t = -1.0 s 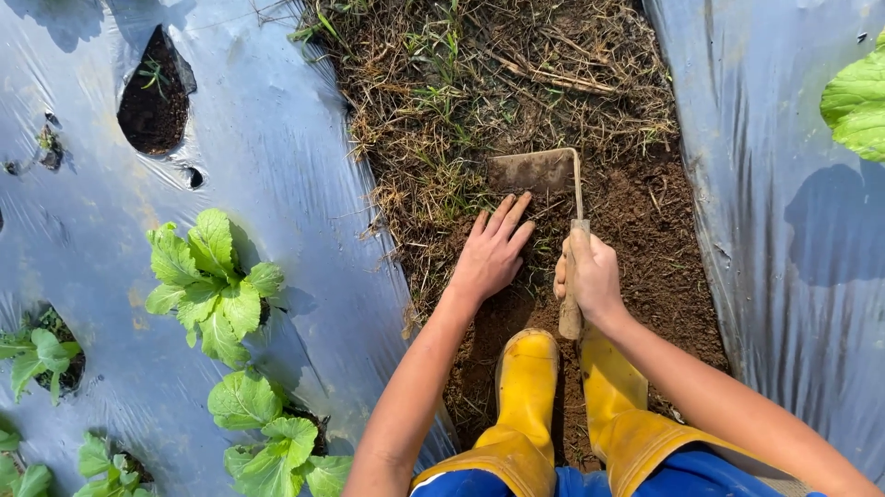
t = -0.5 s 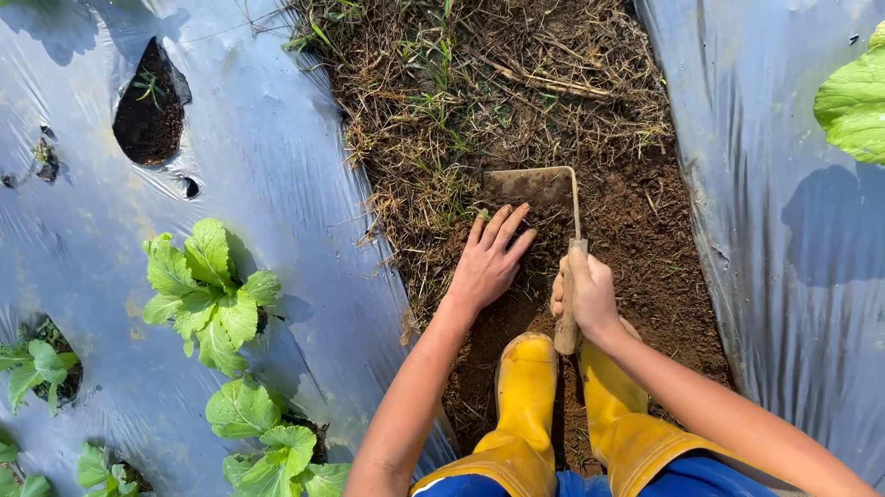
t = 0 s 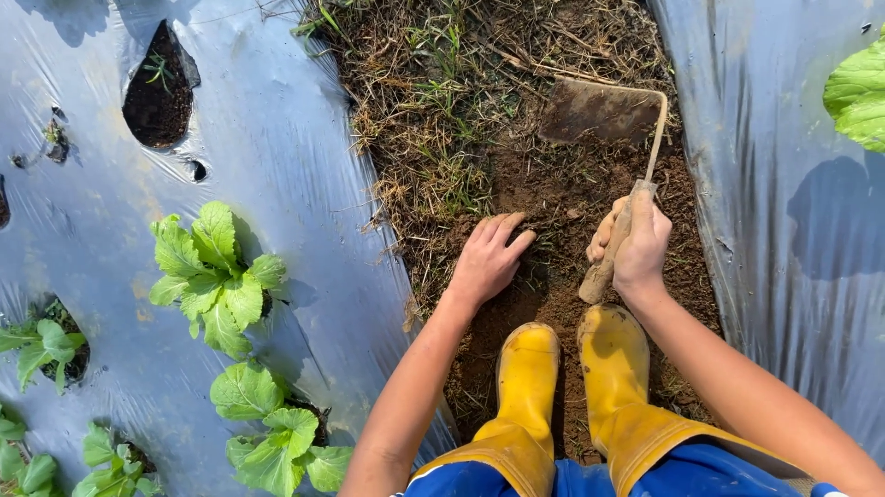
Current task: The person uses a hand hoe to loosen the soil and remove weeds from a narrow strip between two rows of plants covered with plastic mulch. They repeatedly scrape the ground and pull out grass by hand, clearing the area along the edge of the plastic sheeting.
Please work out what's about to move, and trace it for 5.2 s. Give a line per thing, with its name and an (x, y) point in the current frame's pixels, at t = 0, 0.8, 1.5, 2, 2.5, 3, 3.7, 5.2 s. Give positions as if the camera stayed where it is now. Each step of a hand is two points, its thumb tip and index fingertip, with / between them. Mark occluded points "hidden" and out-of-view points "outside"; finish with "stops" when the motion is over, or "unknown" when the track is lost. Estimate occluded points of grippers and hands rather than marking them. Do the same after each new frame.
hand hoe with wooden handle: (649, 171) (625, 206) (600, 241) (625, 221) (650, 229) (644, 247) (633, 270) (636, 269)
left hand: (516, 258)/(531, 234) (515, 258)/(523, 253) (512, 262)/(518, 261) (516, 264)/(525, 263) (513, 275)/(517, 280) (508, 286)/(517, 286) (545, 296)/(558, 280) (534, 300)/(539, 291)
right hand: (643, 188)/(610, 211) (625, 218)/(600, 253) (603, 256)/(583, 289) (624, 233)/(600, 268) (646, 246)/(622, 272) (642, 262)/(617, 294) (633, 285)/(614, 313) (637, 285)/(619, 313)

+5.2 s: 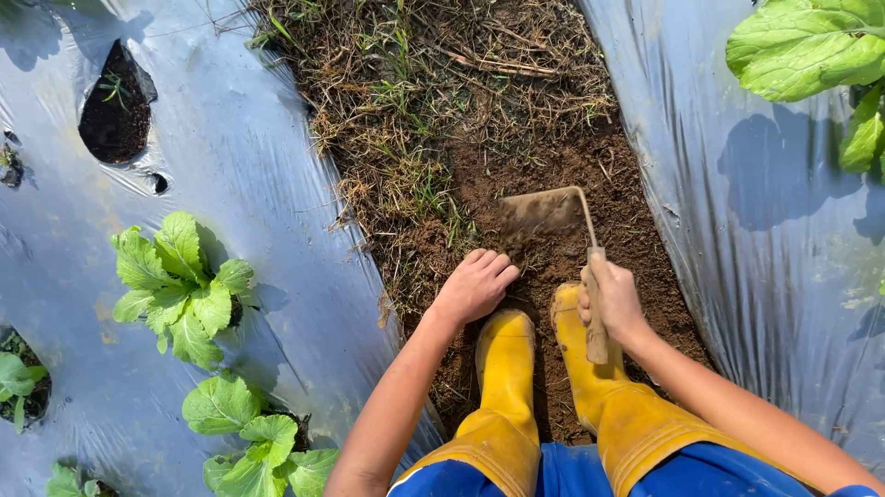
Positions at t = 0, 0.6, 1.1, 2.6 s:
hand hoe with wooden handle: (593, 240) (588, 249) (605, 249) (514, 185)
right hand: (596, 255)/(583, 284) (594, 263)/(583, 290) (608, 267)/(595, 293) (519, 201)/(525, 233)

